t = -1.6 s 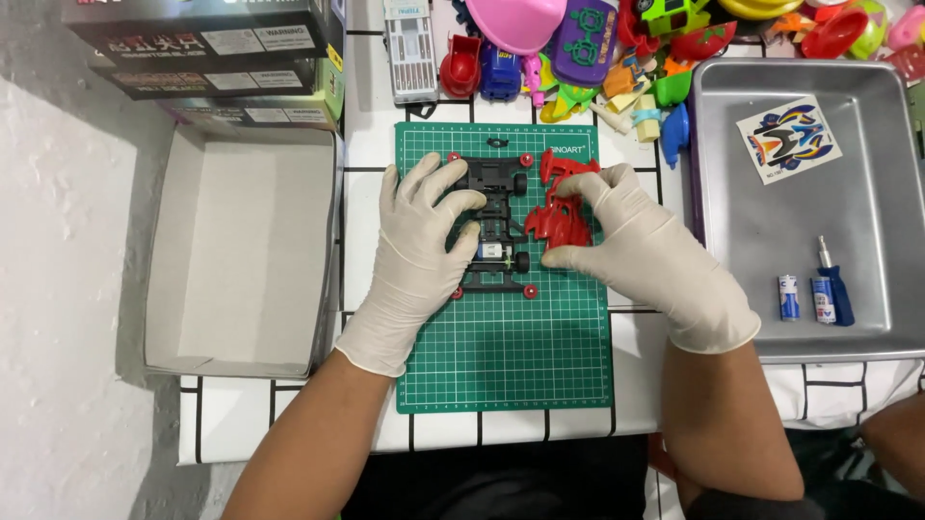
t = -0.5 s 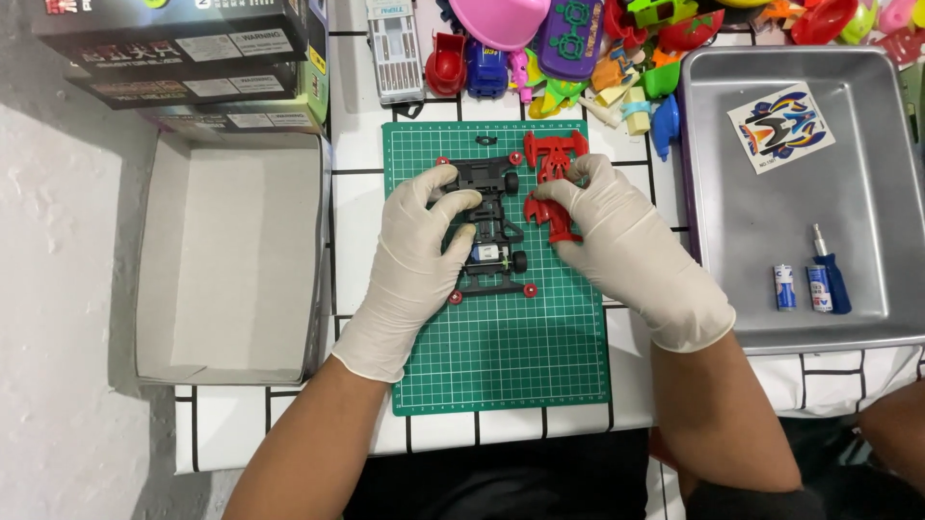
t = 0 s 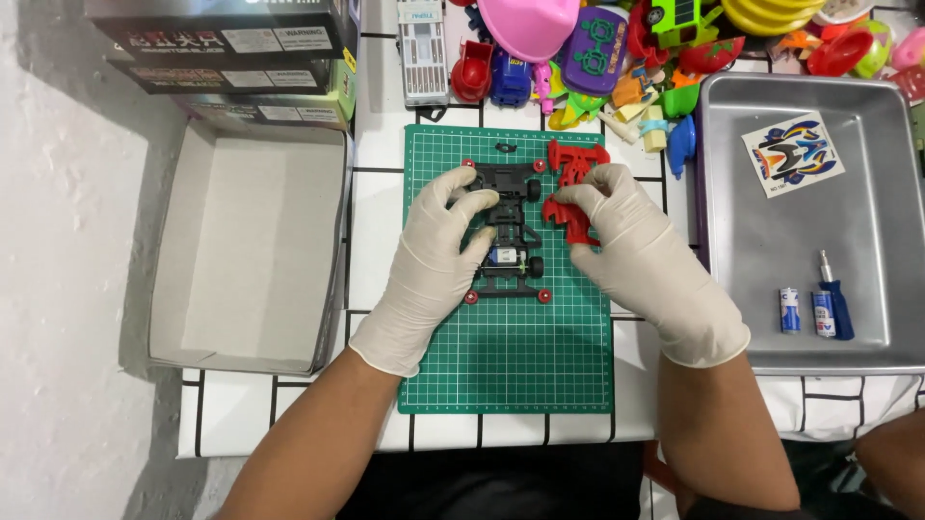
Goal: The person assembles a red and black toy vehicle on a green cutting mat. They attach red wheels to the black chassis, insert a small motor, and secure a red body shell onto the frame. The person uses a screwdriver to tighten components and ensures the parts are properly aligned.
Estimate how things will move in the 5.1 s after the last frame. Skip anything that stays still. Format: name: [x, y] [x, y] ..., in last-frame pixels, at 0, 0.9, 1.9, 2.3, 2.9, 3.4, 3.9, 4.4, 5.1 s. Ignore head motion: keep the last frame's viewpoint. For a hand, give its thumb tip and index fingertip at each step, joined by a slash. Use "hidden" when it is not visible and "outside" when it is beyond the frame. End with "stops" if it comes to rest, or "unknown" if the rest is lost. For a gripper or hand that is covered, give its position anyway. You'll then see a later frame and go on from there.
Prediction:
red toy car body shell: [574, 195] [519, 227] [509, 226] [507, 227] [503, 224] [508, 217] [508, 215] [521, 209] [507, 225]
black toy car chassis with wheels: [506, 231] [500, 236] [497, 234] [497, 233] [497, 231] [503, 224] [507, 222] [522, 214] [507, 226]
left hand: [489, 227]/[496, 198] [467, 217]/[463, 160] [469, 224]/[477, 166] [472, 207]/[479, 173] [479, 209]/[472, 169] [504, 235]/[472, 217] [495, 228]/[472, 223] [511, 235]/[489, 201] [511, 232]/[496, 198]
right hand: [581, 245]/[559, 201] [539, 290]/[510, 230] [528, 283]/[500, 225] [526, 289]/[501, 222] [520, 288]/[498, 223] [522, 286]/[501, 219] [519, 239]/[527, 219] [506, 238]/[520, 186] [495, 247]/[490, 200]

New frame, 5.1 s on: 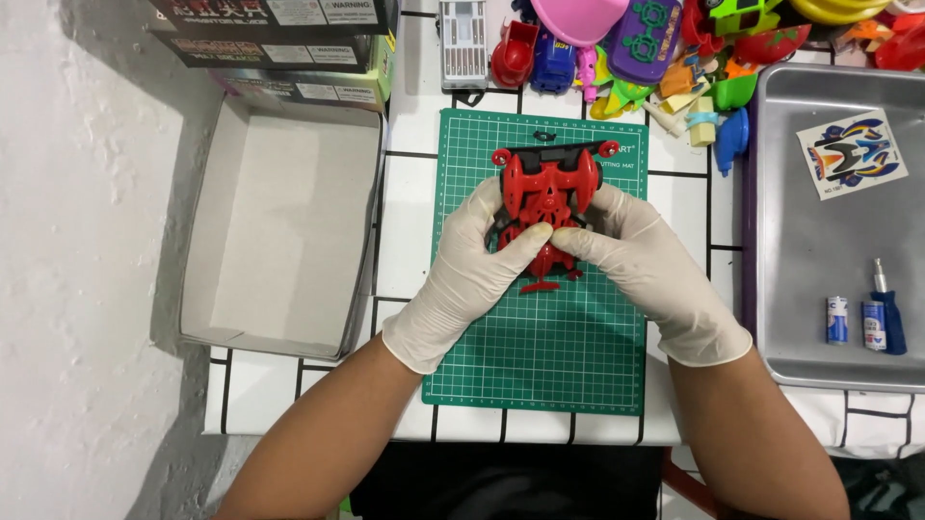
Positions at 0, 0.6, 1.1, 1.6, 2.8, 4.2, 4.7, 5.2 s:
red toy car body shell: [548, 215] [546, 220] [543, 221] [515, 197] [521, 200] [514, 198] stops
black toy car chassis with wheels: [548, 217] [546, 220] [543, 221] [514, 202] [516, 203] [512, 208] [515, 209] [510, 203]
left hand: [553, 223]/[539, 187] [547, 223]/[539, 197] [549, 221]/[536, 186] [519, 192]/[521, 162] [505, 193]/[526, 154] [512, 192]/[530, 176] [525, 206]/[528, 185] [518, 200]/[518, 178]
right hand: [534, 239]/[530, 189] [539, 240]/[532, 198] [531, 234]/[520, 199] [523, 265]/[521, 220] [539, 274]/[523, 221] [544, 266]/[529, 219] [544, 266]/[524, 220] [542, 268]/[531, 220]

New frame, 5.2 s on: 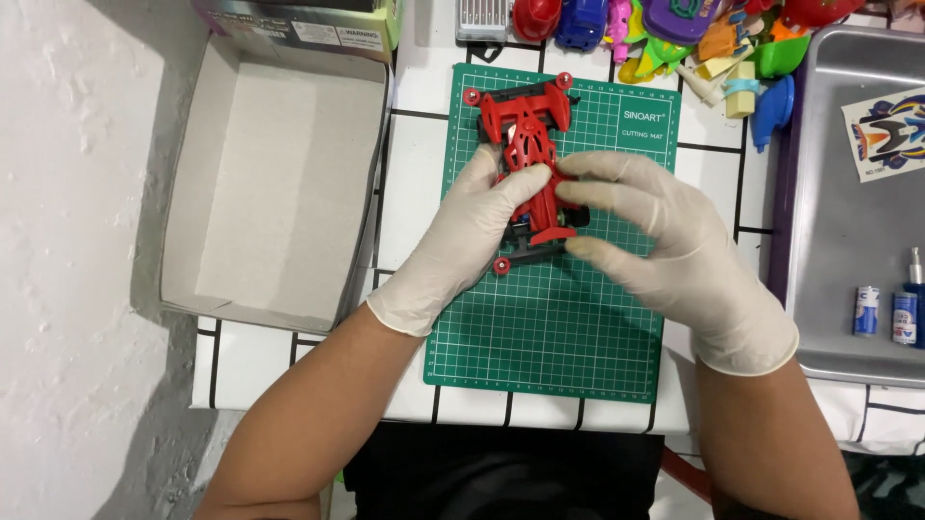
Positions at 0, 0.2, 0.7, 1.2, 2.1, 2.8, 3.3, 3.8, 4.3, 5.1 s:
red toy car body shell: [535, 163] [519, 150] [518, 141] [534, 93] [507, 111] [514, 119] [517, 120] [520, 125] stops
black toy car chassis with wheels: [530, 173] [519, 162] [516, 154] [537, 112] [512, 127] [515, 140] [519, 141] [522, 144] stops
small black plastic clip: hidden [566, 99] [563, 99] [604, 146] [540, 187] [537, 198] [537, 201] [542, 197] [542, 192] hidden
left hand: [540, 170]/[540, 146] [527, 154]/[523, 138] [526, 148]/[523, 130] [542, 94]/[537, 85] [509, 104]/[513, 93] [516, 109]/[523, 110] [518, 110]/[524, 113] [527, 114]/[520, 114] stops
right hand: [565, 246]/[558, 191] [623, 143]/[618, 116] [577, 111]/[571, 89] [613, 155]/[609, 138] [551, 189]/[556, 190] [545, 197]/[547, 209] [545, 197]/[548, 215] [557, 193]/[555, 199] [555, 187]/[557, 193] [547, 185]/[550, 177]

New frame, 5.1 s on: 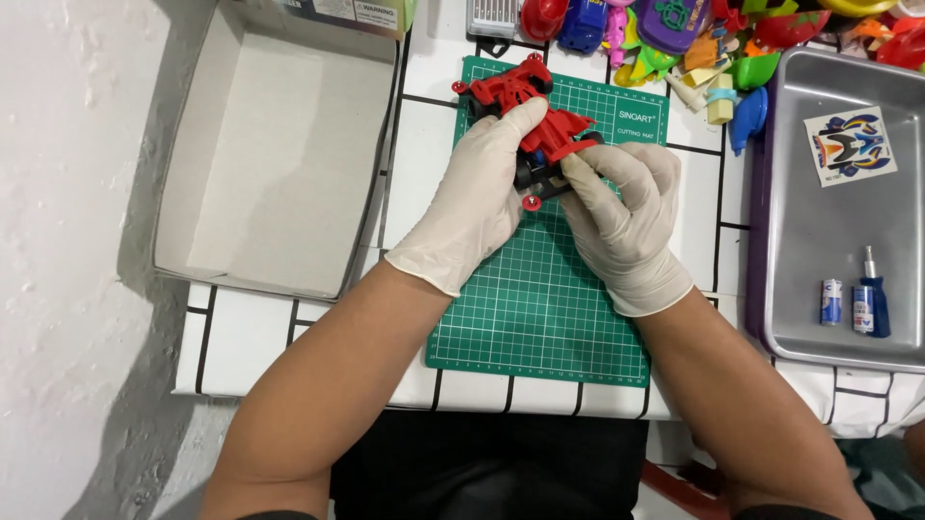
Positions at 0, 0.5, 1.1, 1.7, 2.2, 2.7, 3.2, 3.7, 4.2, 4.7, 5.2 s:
red toy car body shell: [536, 117] [540, 117] [547, 118] [549, 120] [558, 118] [562, 122] stops
black toy car chassis with wheels: [536, 136] [540, 136] [545, 138] [546, 139] [557, 132] [562, 134] stops
left hand: [543, 94]/[531, 111] [543, 97]/[534, 114] [552, 99]/[538, 118] [557, 98]/[544, 116] [577, 106]/[564, 103] [586, 117]/[560, 102] [571, 123]/[567, 112] stops
right hand: [561, 166]/[566, 157] [567, 166]/[569, 162] [567, 170]/[561, 171] [566, 168]/[561, 174] [661, 152]/[664, 106] [605, 187]/[612, 109] [584, 185]/[582, 120] [581, 186]/[580, 120] [613, 189]/[590, 114] [574, 197]/[586, 115] [584, 196]/[587, 110]

